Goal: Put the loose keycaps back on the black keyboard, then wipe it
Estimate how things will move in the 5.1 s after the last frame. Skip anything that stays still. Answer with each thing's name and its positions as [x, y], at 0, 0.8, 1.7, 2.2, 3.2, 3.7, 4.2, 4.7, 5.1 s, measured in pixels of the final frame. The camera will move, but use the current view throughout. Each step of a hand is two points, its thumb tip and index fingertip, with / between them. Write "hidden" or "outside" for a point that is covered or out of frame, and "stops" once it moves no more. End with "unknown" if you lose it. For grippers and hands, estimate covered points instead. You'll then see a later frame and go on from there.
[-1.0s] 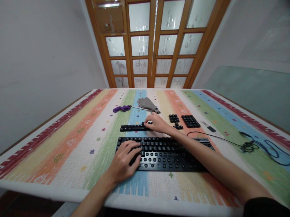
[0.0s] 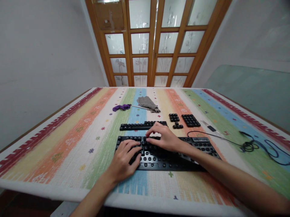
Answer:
small black keycap: [147, 138] [147, 153] stops
small black keycap: [146, 123] [146, 123] [146, 123] [147, 123] [145, 118] [152, 150] [152, 152] stops
left hand: [139, 153]/[144, 149] [143, 156]/[148, 150] [146, 158]/[149, 157] [144, 156]/[148, 153] [140, 154]/[144, 150] [146, 155]/[149, 147] [148, 156]/[152, 152] [150, 157]/[153, 154] [151, 159]/[155, 156]
right hand: [148, 139]/[147, 138] [149, 154]/[146, 152] [149, 154]/[147, 155] [149, 127]/[148, 127] [146, 117]/[146, 115] [154, 152]/[154, 147] [154, 154]/[153, 153] [157, 153]/[155, 158] [154, 147]/[153, 150]

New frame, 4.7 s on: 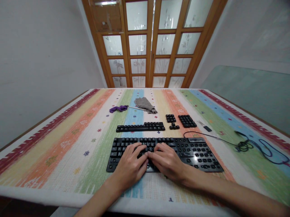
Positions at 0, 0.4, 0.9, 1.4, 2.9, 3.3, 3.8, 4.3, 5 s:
small black keycap: [145, 124] [145, 124] [146, 124] [145, 120] [153, 154] stops
left hand: [146, 159]/[149, 156] [147, 161]/[151, 157] [140, 159]/[142, 163] [141, 160]/[145, 163] [152, 166]/[154, 165] [152, 165]/[155, 162] [153, 165]/[153, 165] [150, 168]/[151, 174] [153, 164]/[154, 150]
right hand: [152, 155]/[151, 159] [149, 149]/[149, 152] [147, 123]/[145, 124] [145, 120]/[144, 121] [155, 155]/[152, 157] [155, 155]/[154, 160] [156, 154]/[152, 158] [156, 134]/[153, 136] [150, 122]/[149, 123]

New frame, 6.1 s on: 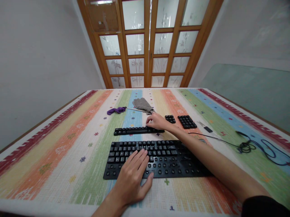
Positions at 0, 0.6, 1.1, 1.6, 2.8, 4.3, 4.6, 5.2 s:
small black keycap: [147, 125] [146, 123] [153, 149] [156, 159] [157, 159] [157, 158] [157, 158] hidden
small black keycap: [151, 126] [151, 126] [151, 126] [151, 126] [151, 126] [150, 125] [150, 122] [162, 160]
left hand: [149, 173]/[151, 158] [147, 175]/[151, 157] [155, 180]/[151, 151] [157, 181]/[153, 153] [162, 182]/[159, 156] [159, 178]/[152, 150] [158, 174]/[153, 151] [158, 170]/[160, 155]
right hand: [148, 124]/[146, 125] [146, 122]/[145, 121] [154, 149]/[152, 148] [158, 162]/[157, 164] [159, 167]/[155, 165] [150, 124]/[149, 125] [150, 121]/[149, 122] [164, 160]/[162, 161]

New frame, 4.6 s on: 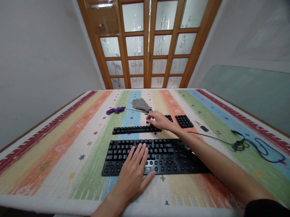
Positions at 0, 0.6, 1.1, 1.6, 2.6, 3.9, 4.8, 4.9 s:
small black keycap: [148, 121] [158, 156] [159, 157] [158, 157] [159, 157] hidden hidden hidden
small black keycap: [152, 125] [152, 125] [152, 125] [152, 125] [152, 125] [154, 123] [162, 155] [163, 156]
left hand: [154, 172]/[150, 149] [155, 167]/[157, 152] [155, 169]/[159, 157] [155, 167]/[159, 157] [159, 169]/[159, 155] [160, 173]/[159, 154] stops
right hand: [147, 121]/[147, 122] [161, 157]/[158, 158] [161, 160]/[158, 160] [161, 158]/[157, 159] [158, 158]/[161, 164] [155, 125]/[153, 124] [164, 159]/[162, 160] [165, 161]/[161, 161]

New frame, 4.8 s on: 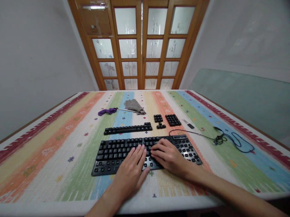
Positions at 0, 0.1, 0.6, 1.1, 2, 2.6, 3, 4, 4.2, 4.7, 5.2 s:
wide black Enter keycap: [147, 124] [147, 124] [147, 124] [147, 124] [147, 124] [147, 119] [155, 136] [159, 150] stops
left hand: [148, 168]/[148, 151] [149, 169]/[149, 152] [153, 165]/[152, 151] [154, 168]/[152, 150] [155, 170]/[152, 150] [154, 170]/[153, 151] [155, 171]/[153, 150] [158, 166]/[158, 151] [159, 166]/[158, 151] [158, 166]/[159, 151] [157, 165]/[159, 152]
right hand: [153, 155]/[151, 157] [153, 157]/[151, 158] [153, 160]/[149, 158] [150, 141]/[151, 145] [149, 123]/[147, 124] [149, 120]/[147, 119] [158, 135]/[156, 135] [165, 153]/[158, 154] stops

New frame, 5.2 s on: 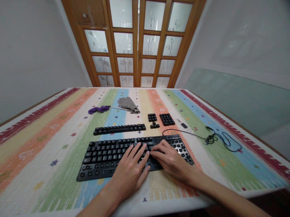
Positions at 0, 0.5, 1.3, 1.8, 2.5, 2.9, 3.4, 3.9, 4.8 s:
long black Shift keycap: [141, 128] [141, 128] [141, 128] [141, 128] [143, 127] [143, 125] [141, 125] [141, 122] [146, 149]
left hand: [149, 167]/[152, 153] [150, 167]/[153, 155] [153, 170]/[152, 154] [153, 171]/[153, 155] [155, 178]/[153, 154] [156, 179]/[153, 154] [156, 178]/[153, 153] [156, 178]/[153, 154] [145, 154]/[146, 151]
right hand: [157, 154]/[149, 155] [158, 154]/[151, 156] [154, 158]/[152, 159] [154, 158]/[153, 162] [145, 125]/[143, 126] [145, 124]/[142, 125] [144, 124]/[141, 125] [144, 123]/[141, 124] [151, 150]/[147, 143]

